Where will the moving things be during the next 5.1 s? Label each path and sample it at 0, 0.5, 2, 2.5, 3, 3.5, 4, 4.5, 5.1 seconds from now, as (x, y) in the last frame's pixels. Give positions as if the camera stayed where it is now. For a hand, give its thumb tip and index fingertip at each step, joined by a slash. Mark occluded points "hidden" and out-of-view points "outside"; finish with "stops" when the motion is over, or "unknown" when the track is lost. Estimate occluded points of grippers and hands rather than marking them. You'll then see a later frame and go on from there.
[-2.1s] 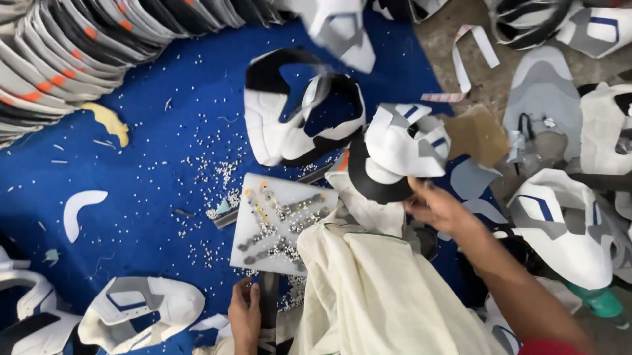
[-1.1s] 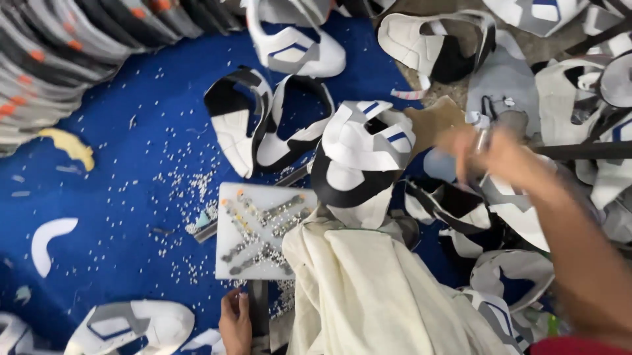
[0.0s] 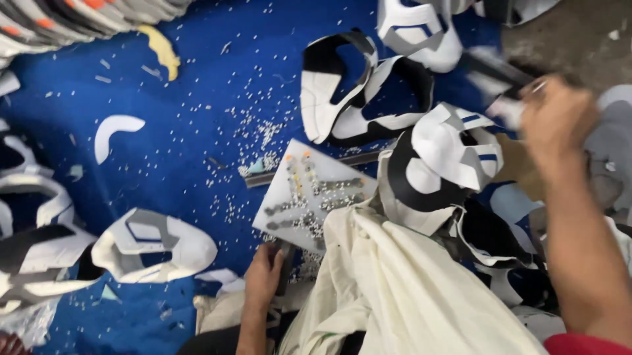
flat metal striking bar with wrapped handle: (283, 271) (283, 271) (283, 271) (283, 271) (283, 271) (279, 274) (275, 276) (271, 279) (303, 225)
small metal hole punch: (537, 88) (330, 150) (353, 72) (348, 101) (342, 137) (335, 151) (331, 162) (315, 174) hidden
white square cutting board: (311, 197) (308, 198) (295, 218) stops
black and white shoe upper: (331, 84) (331, 84) (328, 76) (263, 220) (296, 153) (306, 180) stops
black and white shoe upper: (499, 84) (443, 124) (443, 124) (443, 124) (443, 124) (443, 124) hidden hidden hidden
left hand: (279, 251)/(273, 245) (283, 225)/(260, 207) (303, 236)/(285, 219) (242, 239)/(241, 233) (269, 155)/(268, 133) (302, 228)/(308, 204) (313, 256)/(314, 237) (279, 321)/(256, 294) (308, 266)/(286, 248)
right hand: (527, 100)/(527, 97) (318, 156)/(315, 152) (354, 72)/(347, 69) (381, 137)/(353, 126) (330, 183)/(304, 126) (355, 213)/(330, 195) (325, 169)/(322, 169) (313, 180)/(311, 181) (311, 197)/(300, 188)

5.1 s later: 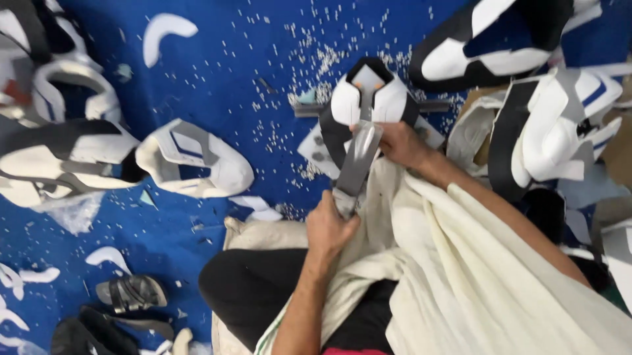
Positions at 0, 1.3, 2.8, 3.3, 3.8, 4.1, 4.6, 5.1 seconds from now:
flat metal striking bar with wrapped handle: (357, 168) (359, 165) (293, 285) (316, 194) (287, 286) (312, 189) (330, 170) (336, 166)
small metal hole punch: hidden hidden (385, 78) (370, 94) (353, 131) (361, 101) hidden hidden
left hand: (352, 211)/(332, 189) (357, 208)/(338, 198) (354, 223)/(311, 213) (340, 228)/(318, 220) (344, 230)/(322, 221) (339, 226)/(316, 212) (340, 208)/(324, 202) (344, 209)/(322, 198)
right hand: (366, 141)/(356, 129) (370, 129)/(364, 122) (380, 84)/(378, 89) (368, 91)/(365, 90) (351, 131)/(341, 129) (355, 104)/(352, 110) (354, 136)/(339, 128) (346, 128)/(339, 122)

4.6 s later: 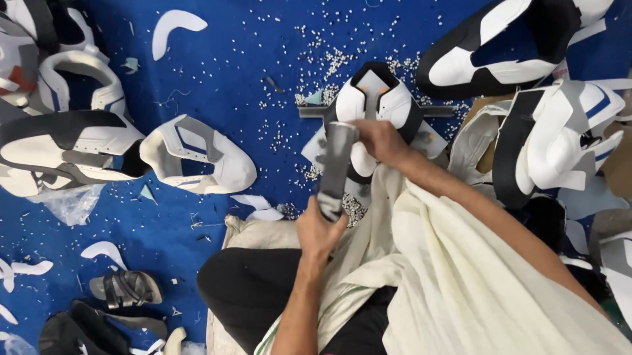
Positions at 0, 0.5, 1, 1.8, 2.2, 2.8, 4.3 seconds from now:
flat metal striking bar with wrapped handle: (336, 170) (341, 165) (341, 165) (309, 228) (325, 192) (330, 206) (330, 206)
small metal hole punch: hidden hidden hidden (362, 78) (422, 55) (531, 66) (402, 151)
black and white shoe upper: (372, 113) (372, 113) (372, 113) (372, 113) (372, 113) (387, 107) hidden
black and white shoe upper: (496, 47) (496, 47) (496, 47) (496, 47) (496, 47) (498, 51) (370, 120)
left hand: (342, 210)/(326, 202) (345, 210)/(324, 198) (346, 207)/(327, 202) (337, 225)/(306, 213) (327, 236)/(304, 229) (348, 101)/(342, 95) (353, 183)/(366, 159)
right hand: (357, 139)/(343, 131) (351, 130)/(344, 125) (357, 120)/(343, 118) (357, 76)/(354, 81) (416, 60)/(412, 64) (519, 73)/(525, 59) (409, 152)/(389, 136)

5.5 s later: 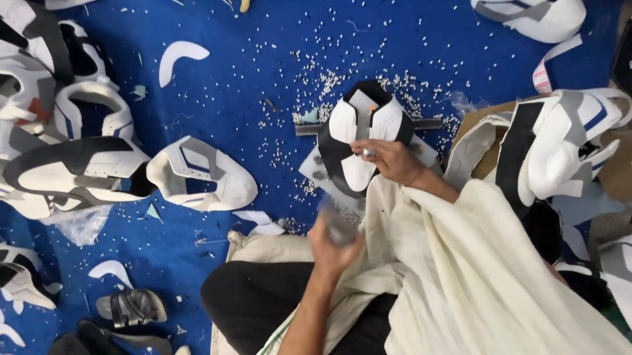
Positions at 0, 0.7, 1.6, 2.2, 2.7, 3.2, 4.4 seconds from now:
flat metal striking bar with wrapped handle: (336, 222) (334, 211) (333, 193) (297, 245) (314, 219) (326, 180) (337, 169)
small metal hole punch: (368, 153) (372, 138) (382, 105) (384, 98) (393, 89) (395, 88) hidden
left hand: (355, 227)/(335, 212) (359, 218)/(345, 203) (362, 217)/(335, 196) (356, 209)/(336, 199) (355, 230)/(320, 204) (347, 220)/(327, 212) (343, 212)/(324, 198)
right hand: (370, 150)/(355, 140) (373, 136)/(364, 127) (378, 109)/(372, 109) (380, 105)/(376, 106) (391, 87)/(386, 90) (390, 88)/(385, 90) (352, 136)/(342, 130)

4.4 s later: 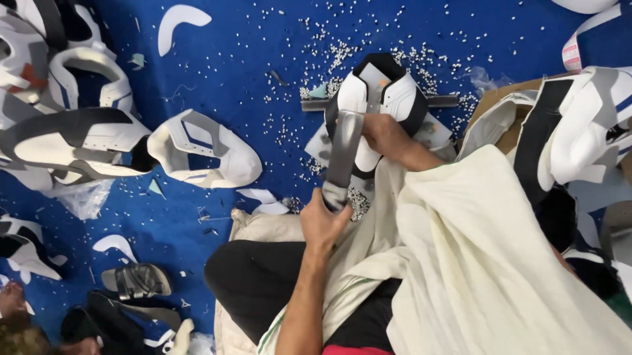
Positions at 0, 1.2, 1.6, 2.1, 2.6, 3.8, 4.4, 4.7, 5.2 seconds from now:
flat metal striking bar with wrapped handle: (342, 160) (321, 159) (341, 160) (344, 148) (324, 204) hidden (331, 208) stops
small metal hole punch: hidden (368, 80) (361, 106) (409, 105) (462, 103) (580, 38) (422, 111) (408, 114) (389, 118)
white and grey shoe upper with blue stripes: (590, 123) (590, 123) (590, 123) (590, 123) (590, 123) (518, 30) (373, 114) (370, 89) (373, 126)
left hand: (347, 204)/(328, 189) (345, 204)/(324, 198) (353, 199)/(333, 191) (350, 198)/(328, 192) (323, 225)/(296, 211) (409, 177)/(422, 162) (337, 119)/(344, 89) (348, 120)/(358, 103) (364, 194)/(376, 167)
right hand: (357, 126)/(347, 119) (364, 85)/(359, 88) (364, 106)/(353, 99) (356, 110)/(351, 97) (463, 109)/(453, 100) (543, 55)/(568, 27) (395, 129)/(388, 92) (404, 94)/(394, 71) (407, 130)/(400, 121)

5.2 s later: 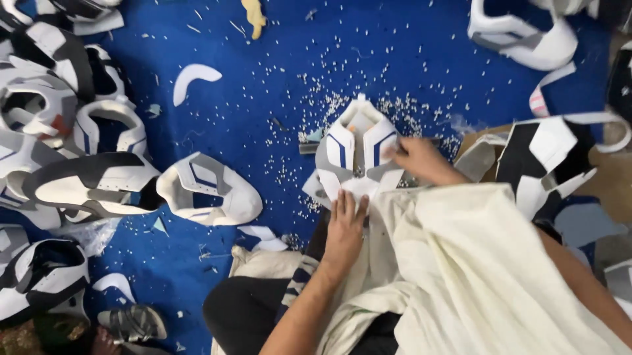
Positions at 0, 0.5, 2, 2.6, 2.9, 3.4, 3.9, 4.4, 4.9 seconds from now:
flat metal striking bar with wrapped handle: (316, 242) (317, 232) (343, 183) (343, 187) (310, 237) (293, 245) (307, 208) (315, 190) (262, 278)
small metal hole punch: (373, 145) (361, 148) hidden (367, 153) (361, 130) (369, 116) (371, 111) (382, 107) (340, 152)
left hand: (355, 219)/(365, 192) (314, 280)/(293, 242) (348, 238)/(325, 214) (352, 235)/(333, 223) (342, 228)/(325, 226) (342, 221)/(316, 210) (344, 235)/(313, 218) (336, 238)/(315, 230) (331, 255)/(306, 251)
right hand: (392, 156)/(385, 148) (358, 155)/(356, 156) (361, 160)/(354, 152) (365, 152)/(361, 149) (360, 132)/(354, 133) (363, 119)/(361, 120) (368, 107)/(363, 112) (379, 97)/(377, 99) (336, 159)/(334, 159)

